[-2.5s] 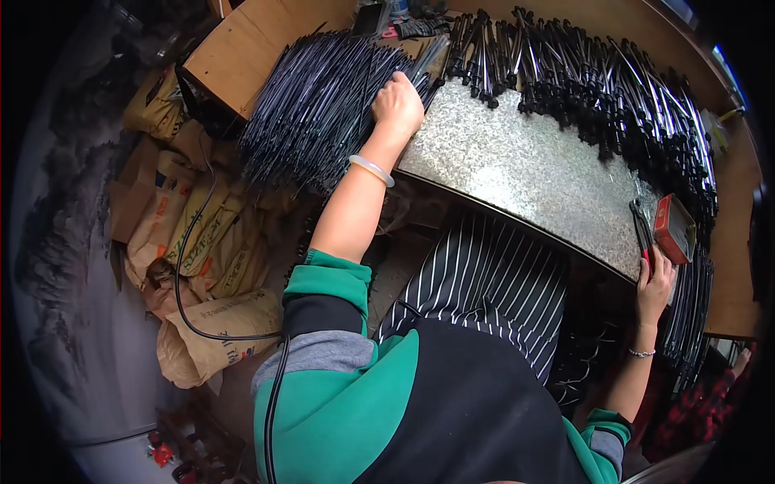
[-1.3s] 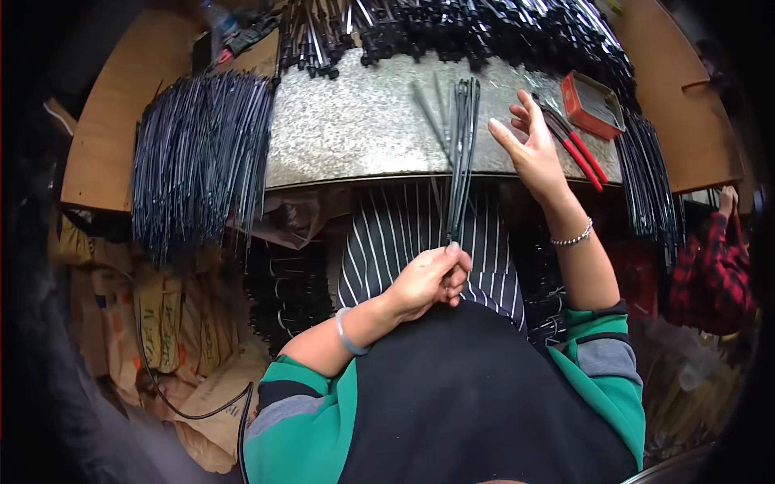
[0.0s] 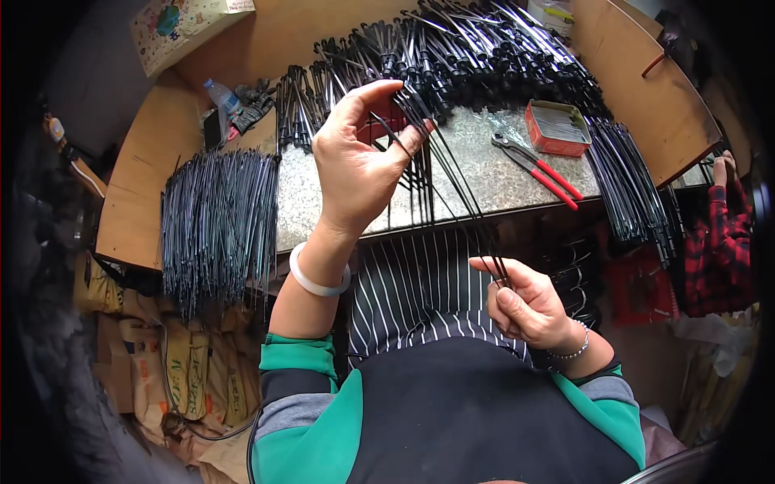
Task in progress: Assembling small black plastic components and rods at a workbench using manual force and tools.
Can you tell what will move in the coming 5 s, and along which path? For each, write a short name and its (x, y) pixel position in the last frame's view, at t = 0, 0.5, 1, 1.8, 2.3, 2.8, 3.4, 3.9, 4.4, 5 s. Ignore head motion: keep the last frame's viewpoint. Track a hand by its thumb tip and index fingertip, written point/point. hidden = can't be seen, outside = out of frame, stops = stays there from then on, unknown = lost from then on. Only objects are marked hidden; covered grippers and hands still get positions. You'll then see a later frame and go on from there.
bundle of black umbrella ribs: (446, 169) (439, 161) (457, 133) (476, 93) (459, 102) (447, 117) (466, 194) (473, 193) (465, 190) (477, 193)
left hand: (420, 126)/(395, 81) (441, 137)/(406, 86) (455, 158)/(386, 81) (218, 183)/(215, 187) (338, 169)/(345, 169) (390, 102)/(405, 99) (467, 172)/(475, 166) (471, 194)/(470, 167) (470, 188)/(486, 178) (483, 214)/(494, 203)
right hand: (500, 293)/(473, 260) (507, 270)/(477, 247) (533, 231)/(506, 194) (500, 160)/(480, 131) (475, 143)/(449, 122) (508, 192)/(475, 180) (508, 241)/(508, 238) (463, 192)/(456, 182) (502, 263)/(502, 233) (464, 252)/(465, 230)

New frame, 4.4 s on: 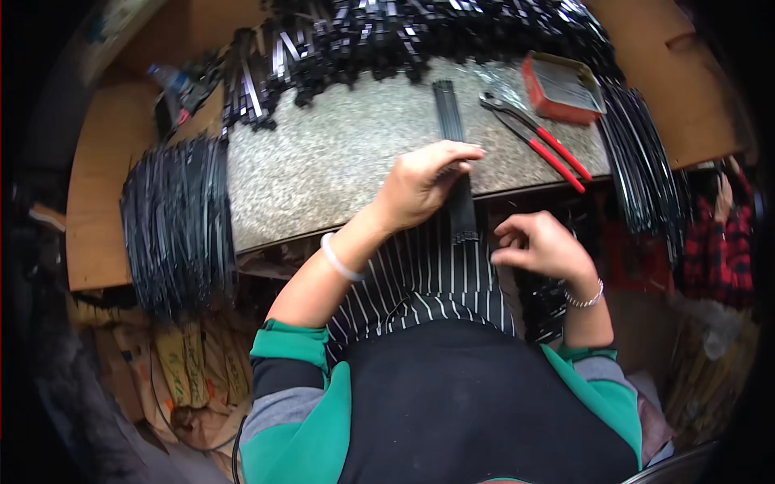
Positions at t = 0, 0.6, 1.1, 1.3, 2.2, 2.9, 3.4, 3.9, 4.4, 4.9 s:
bundle of black umbrella ribs: (457, 167) (472, 162) (429, 84) (416, 52) (358, 75) (463, 48) (495, 42) (509, 28) (463, 83) (449, 164)
single thin black umbrella rib: hidden hidden hidden hidden (212, 193) (287, 275) (380, 256) hidden hidden hidden
left hand: (463, 163)/(484, 153) (478, 199)/(492, 189) (215, 145)/(218, 142) (188, 179)/(180, 185) (269, 186)/(277, 183) (353, 276)/(352, 254) (332, 280)/(358, 251) (179, 166)/(161, 156) (376, 27)/(414, 34) (456, 136)/(466, 130)
right hand: (498, 248)/(500, 212) (455, 222)/(456, 197) (485, 174)/(463, 186) (484, 123)/(438, 136) (392, 120)/(362, 117) (494, 86)/(448, 87) (524, 86)/(478, 85) (558, 69)/(502, 69) (536, 202)/(495, 205) (488, 233)/(488, 224)

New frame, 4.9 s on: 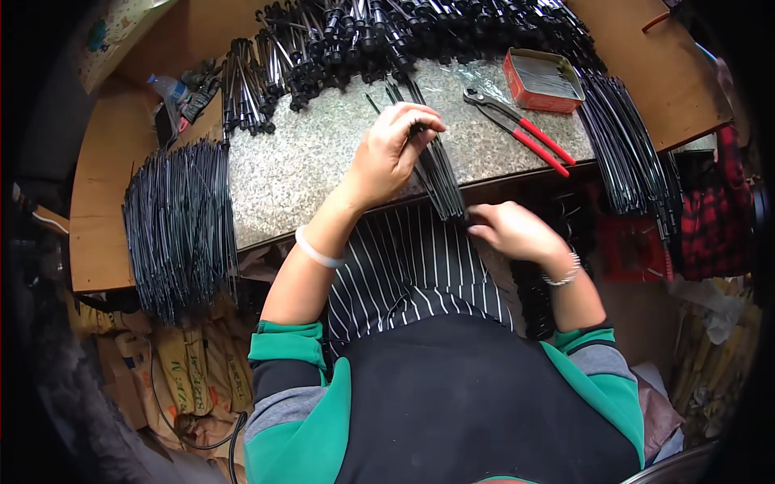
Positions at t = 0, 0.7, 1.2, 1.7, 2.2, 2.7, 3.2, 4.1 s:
thin silver wire: hidden hidden hidden hidden (485, 148) (477, 154) (469, 159) (457, 162)
left hand: (433, 131)/(442, 125) (431, 162)/(445, 143) (455, 201)/(465, 176) (435, 169)/(473, 161) (450, 170)/(486, 162) (447, 172)/(484, 163) (456, 171)/(485, 164) (462, 172)/(483, 164)
right hand: (474, 224)/(474, 215) (434, 162)/(427, 148) (433, 164)/(424, 149) (542, 75)/(544, 70) (511, 141)/(505, 130) unknown

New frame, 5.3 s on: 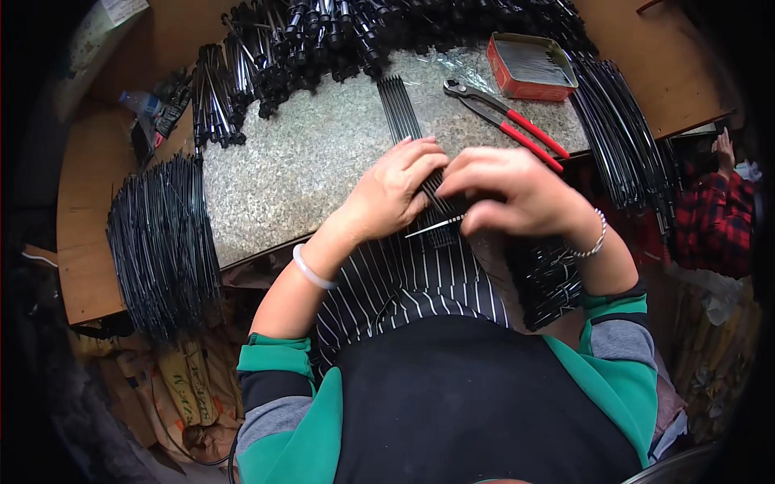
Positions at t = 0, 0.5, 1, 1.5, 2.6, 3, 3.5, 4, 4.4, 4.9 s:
bundle of black umbrella ribs: (419, 163) (430, 188) (377, 279) (372, 271) (368, 277) (369, 279) (371, 281) (372, 283) (379, 286) (477, 185)
thin silver wire: (436, 226) (485, 256) (341, 381) (325, 374) (317, 374) (319, 375) (322, 377) (324, 378) (325, 377) (480, 136)
thin silver wire: hidden hidden (439, 174) (436, 174) (427, 184) (420, 184) (416, 184) (411, 182) (413, 179) hidden
left hand: (434, 207)/(441, 160) (436, 219)/(467, 193) (403, 346)/(413, 291) (384, 342)/(392, 274) (375, 346)/(389, 294) unknown
right hand: (466, 195)/(460, 171) (532, 59)/(534, 56) (465, 183)/(459, 175) (461, 187)/(453, 176) (452, 196)/(438, 182) (450, 196)/(436, 183) (447, 196)/(434, 183) (444, 195)/(431, 181) (449, 204)/(425, 176) (430, 232)/(414, 222)

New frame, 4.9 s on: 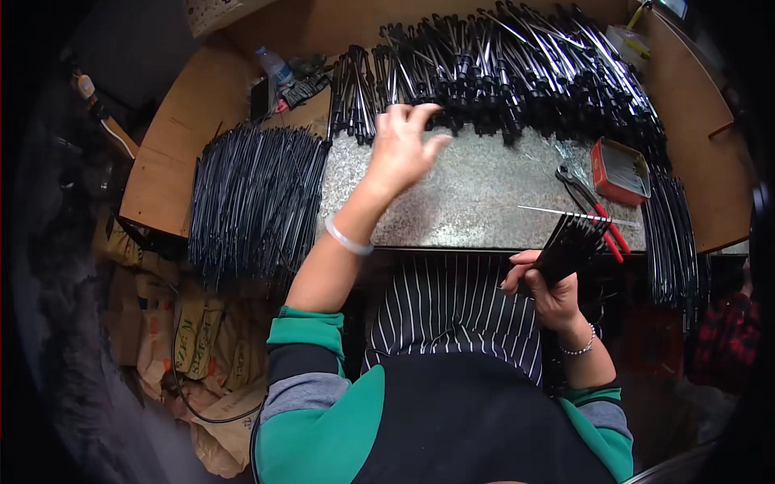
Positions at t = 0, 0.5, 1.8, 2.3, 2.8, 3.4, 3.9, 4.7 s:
bundle of black umbrella ribs: (567, 250) (555, 253) (540, 260) (515, 243) (512, 251) (510, 246) stops
thin silver wire: (579, 215) (566, 210) (549, 207) (510, 188) (516, 202) (516, 196) stops
thin silver wire: hidden hidden (482, 335) (476, 339) hidden hidden (483, 314) (504, 324)
umbrella shaft with round black cap: hidden (319, 54) (473, 261) (486, 260) (491, 261) (493, 253) (496, 250) (500, 253)
left hand: (451, 156)/(447, 120) (273, 8)/outside (466, 199)/(477, 148) (483, 204)/(481, 158) (491, 204)/(498, 173) (472, 204)/(499, 180) (473, 190)/(501, 181) (490, 201)/(504, 181)
right hand: (524, 276)/(513, 266) (535, 268)/(521, 260) (528, 274)/(504, 273) (508, 265)/(486, 256) (500, 257)/(486, 247) (500, 252)/(486, 251) (498, 253)/(492, 226) (511, 245)/(498, 227)

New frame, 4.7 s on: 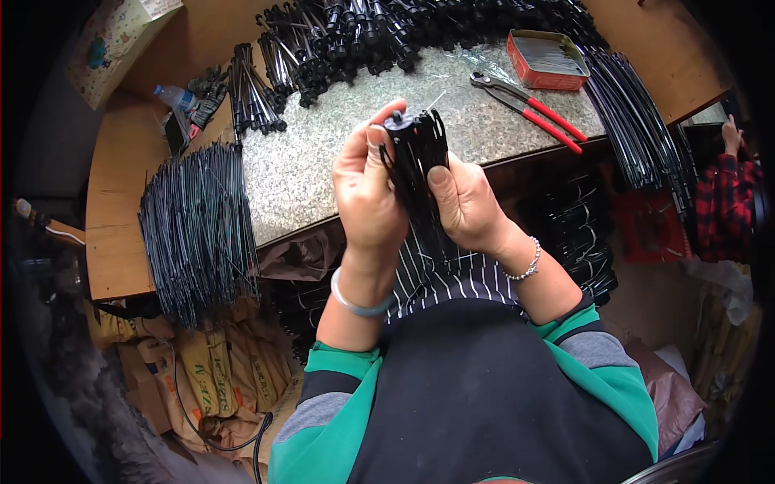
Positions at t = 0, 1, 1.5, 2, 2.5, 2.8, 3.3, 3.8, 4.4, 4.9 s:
bundle of black umbrella ribs: (421, 175) (420, 190) (419, 190) (396, 203) (393, 225) (368, 203) (363, 191) (369, 194) (366, 206) (372, 209)
thin silver wire: (418, 116) (417, 129) (412, 132) (401, 188) (419, 217) (388, 188) (384, 169) (386, 172) (387, 190) (392, 195)
umbrella shaft with round black cap: (418, 184) (418, 196) (419, 196) (392, 200) (393, 223) (367, 200) (362, 184) (368, 187) (365, 199) (372, 202)
red-handled pincers: (530, 110) (530, 110) (530, 110) (530, 110) (530, 110) (522, 100) (475, 185) (467, 188) (462, 230) (469, 240)
left hand: (373, 132)/(393, 106) (382, 151)/(379, 113) (358, 152)/(390, 115) (438, 183)/(412, 128) (429, 190)/(419, 157) (395, 172)/(398, 159) (388, 158)/(387, 143) (395, 166)/(397, 155) (402, 179)/(407, 165) (412, 187)/(410, 166)
right hand: (427, 171)/(412, 157) (431, 177)/(430, 163) (436, 178)/(429, 175) (422, 235)/(425, 191) (486, 185)/(485, 212) (536, 119)/(545, 108) (521, 234)/(518, 204) (517, 227)/(525, 204) (512, 273)/(497, 235) (507, 276)/(485, 236)

